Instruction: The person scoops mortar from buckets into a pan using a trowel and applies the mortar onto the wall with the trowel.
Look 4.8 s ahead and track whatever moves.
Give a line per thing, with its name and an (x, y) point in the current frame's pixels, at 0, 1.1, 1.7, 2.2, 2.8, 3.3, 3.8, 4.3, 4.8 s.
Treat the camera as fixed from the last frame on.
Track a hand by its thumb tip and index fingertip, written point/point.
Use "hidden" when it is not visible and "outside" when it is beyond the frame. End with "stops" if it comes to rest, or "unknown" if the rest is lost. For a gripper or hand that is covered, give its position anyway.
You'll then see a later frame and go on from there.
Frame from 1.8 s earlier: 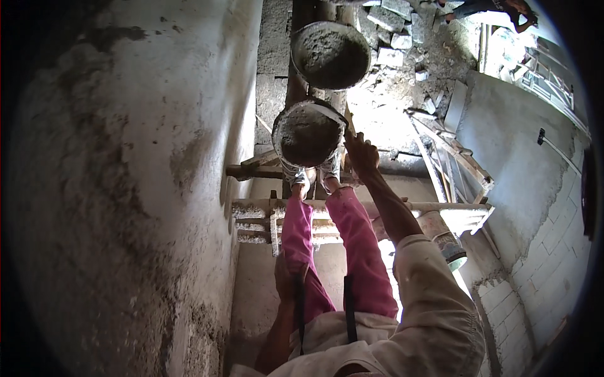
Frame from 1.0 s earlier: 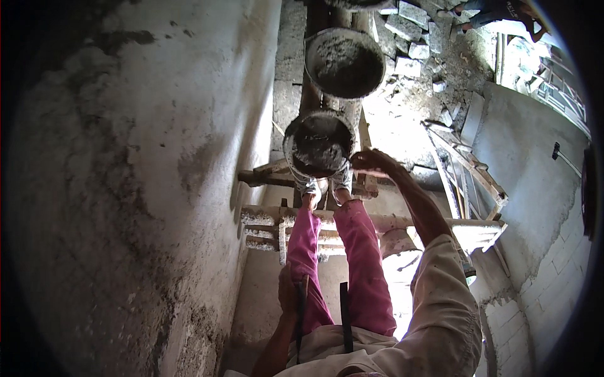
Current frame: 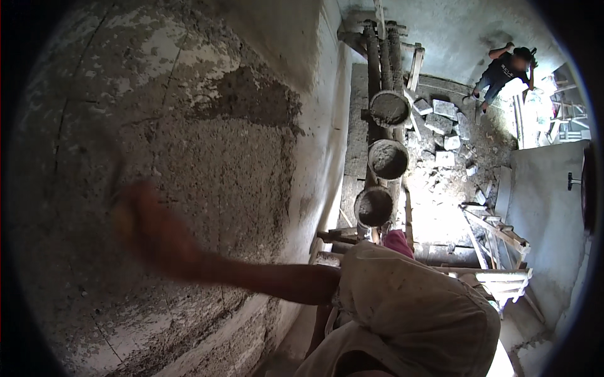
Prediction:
pointed steel trowel with wooden handle: (111, 168) (382, 200) (391, 199) (398, 219) (392, 249) (388, 255) (458, 186) (120, 108) (356, 240)
black mortar bucket with wire handle: (374, 206) (373, 206) (371, 195) (363, 214) (355, 259) (367, 244) (321, 230) (307, 274) (309, 263)
left hand: (327, 299)/(320, 293) (369, 230)/(361, 229) (367, 214)/(367, 210) (377, 233)/(374, 238) (405, 274)/(393, 272) (357, 228)/(367, 242) (305, 232)/(315, 243) (276, 269)/(287, 276) (303, 262)/(304, 259)
right hand: (142, 213)/(150, 181) (392, 209)/(391, 205) (397, 218)/(400, 211) (404, 241)/(406, 235) (392, 274)/(392, 269) (401, 275)/(398, 269) (434, 225)/(442, 214) (132, 216)/(142, 165) (366, 256)/(365, 249)

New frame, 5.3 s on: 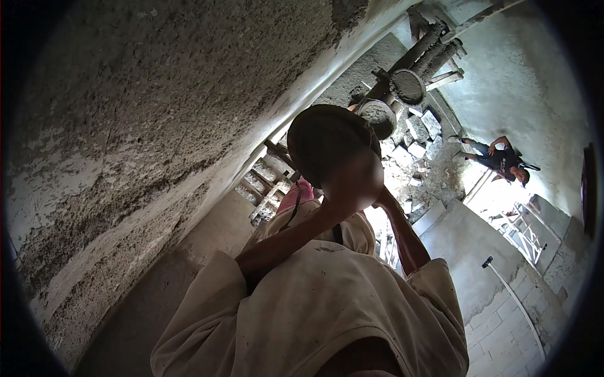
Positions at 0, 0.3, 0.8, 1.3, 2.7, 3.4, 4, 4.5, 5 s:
pointed steel trowel with wooden handle: (345, 170) (349, 173) (441, 163) hidden (357, 187) hidden (366, 147) (405, 150) (414, 175)
black mortar bucket with wire handle: (332, 146) (343, 141) (337, 124) (282, 172) (342, 158) (266, 187) (262, 192) (302, 177) (306, 165)
left hand: (374, 170)/(370, 156) (366, 140)/(363, 138) (311, 112)/(321, 121) (261, 143)/(266, 148) (309, 125)/(321, 133) (230, 174)/(238, 171) (261, 194)/(262, 184) (323, 172)/(326, 162) (283, 171)/(286, 172)
right hand: (350, 184)/(353, 184) (360, 187)/(359, 188) (423, 200)/(419, 189) unknown

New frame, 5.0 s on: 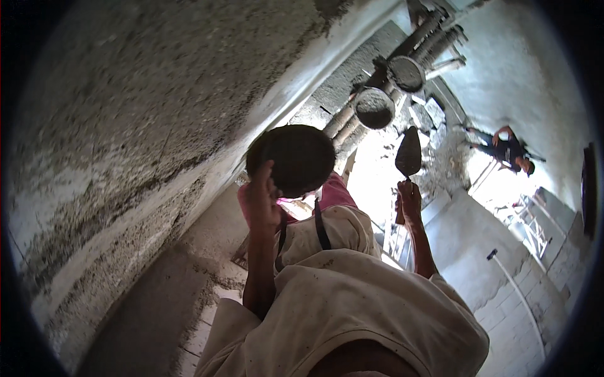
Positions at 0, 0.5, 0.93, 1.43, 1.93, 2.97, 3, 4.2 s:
pointed steel trowel with wooden handle: (409, 167) (393, 214) (348, 241) (290, 246) (282, 241) (463, 155) (474, 147) (314, 145)
black mortar bucket with wire handle: (291, 161) (237, 188) (227, 216) (258, 255) (256, 271) (276, 156) (277, 155) (304, 153)
left hand: (268, 167)/(271, 169) (214, 196)/(216, 202) (214, 217)/(219, 213) (247, 255)/(252, 247) (264, 269)/(269, 262) (233, 147)/(248, 147) (233, 148)/(248, 149) (300, 150)/(303, 139)
right hand: (399, 185)/(402, 188) (382, 219)/(385, 225) (336, 257)/(337, 259) (296, 259)/(299, 250) (283, 255)/(285, 251) (428, 174)/(430, 164) (434, 156)/(439, 150) (327, 157)/(329, 155)

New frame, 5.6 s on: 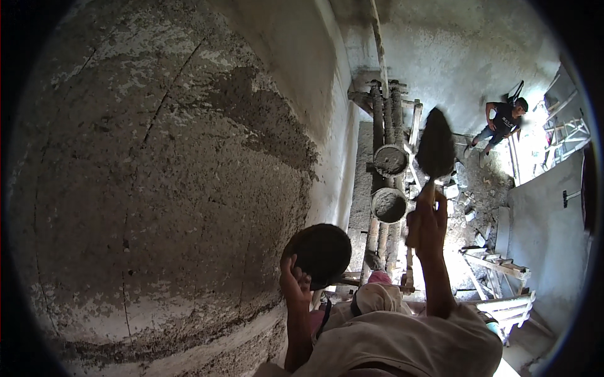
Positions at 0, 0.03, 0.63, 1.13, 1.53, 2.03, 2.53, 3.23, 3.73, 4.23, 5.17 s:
pointed steel trowel with wooden handle: (434, 168) (440, 154) (180, 110) (392, 225) (399, 215) (428, 202) (410, 204) (394, 206) (368, 250) (363, 288) (395, 181)
black mortar bucket with wire handle: (316, 256) (313, 259) (312, 298) (344, 266) (358, 251) (376, 242) (370, 252) (351, 261) (330, 283) (348, 280) (322, 259)
left hand: (289, 260)/(298, 258) (287, 263)/(295, 261) (278, 295)/(287, 292) (318, 269)/(324, 266) (319, 249)/(323, 244) (334, 260)/(336, 245) (350, 281)/(341, 263) (341, 296)/(340, 292) (322, 313)/(320, 306) (333, 307)/(328, 296) (313, 284)/(307, 276)
right hand: (422, 197)/(426, 191) (420, 184)/(425, 179) (183, 213)/(191, 162) (375, 258)/(377, 252) (387, 250)/(385, 242) (419, 244)/(417, 230) (409, 246)/(408, 235) (392, 248)/(391, 239) (388, 270)/(388, 262) (371, 287)/(370, 290) (372, 206)/(380, 202)

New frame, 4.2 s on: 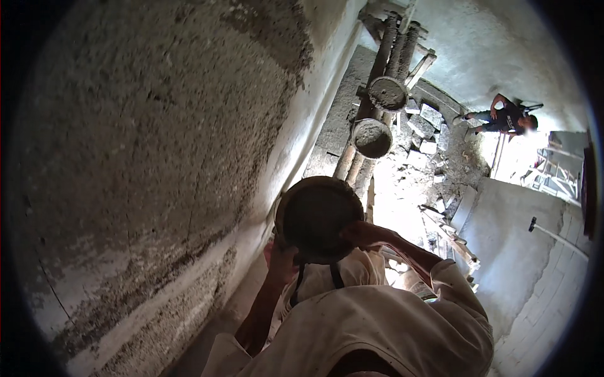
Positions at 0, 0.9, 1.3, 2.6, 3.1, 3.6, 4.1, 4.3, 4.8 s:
pointed steel trowel with wooden handle: (333, 232) (413, 124) (159, 88) (404, 159) (216, 103) (321, 220) (381, 180) (445, 140) (83, 108)
black mortar bucket with wire handle: (319, 220) (292, 186) (273, 219) (300, 187) (277, 220) (317, 207) (321, 182) (297, 194) (270, 224)
left hand: (297, 250)/(292, 234) (276, 216)/(271, 204) (260, 249)/(255, 237) (284, 217)/(279, 207) (263, 253)/(259, 242) (292, 240)/(286, 220) (292, 216)/(290, 206) (279, 231)/(276, 221) (262, 259)/(258, 245)
right hand: (343, 234)/(341, 236) (377, 144)/(386, 141) (195, 201)/(205, 147) (375, 182)/(380, 178) (220, 187)/(227, 156) (333, 227)/(333, 228) (390, 219)/(377, 214) (400, 168)/(409, 161) (135, 264)/(133, 203)

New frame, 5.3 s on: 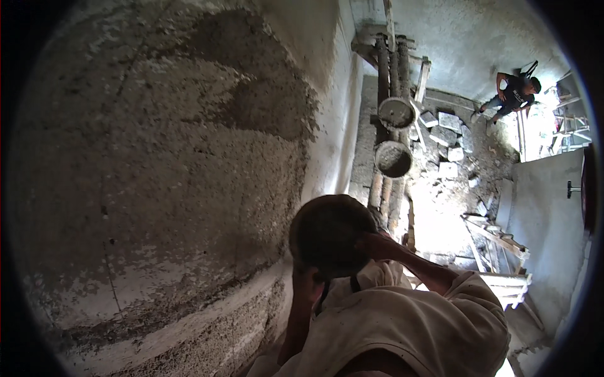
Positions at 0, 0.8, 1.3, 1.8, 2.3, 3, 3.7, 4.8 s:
pointed steel trowel with wooden handle: (347, 240) (427, 119) (92, 179) (362, 197) (373, 214) (364, 230) (469, 19) (328, 279)
black mortar bucket with wire handle: (333, 236) (324, 215) (312, 242) (325, 229) (356, 217) (353, 213) (314, 222) (302, 284)
left hand: (315, 271)/(307, 256) (311, 248)/(308, 241) (307, 276)/(303, 267) (310, 263)/(303, 250) (334, 247)/(326, 226) (331, 243)/(325, 227) (303, 253)/(294, 242) (287, 316)/(278, 297)
right hand: (357, 253)/(356, 246) (406, 173)/(411, 160) (138, 263)/(133, 231) (380, 224)/(383, 218) (384, 217)/(388, 216) (379, 234)/(380, 243) (390, 28)/(412, 32) (339, 294)/(342, 287)

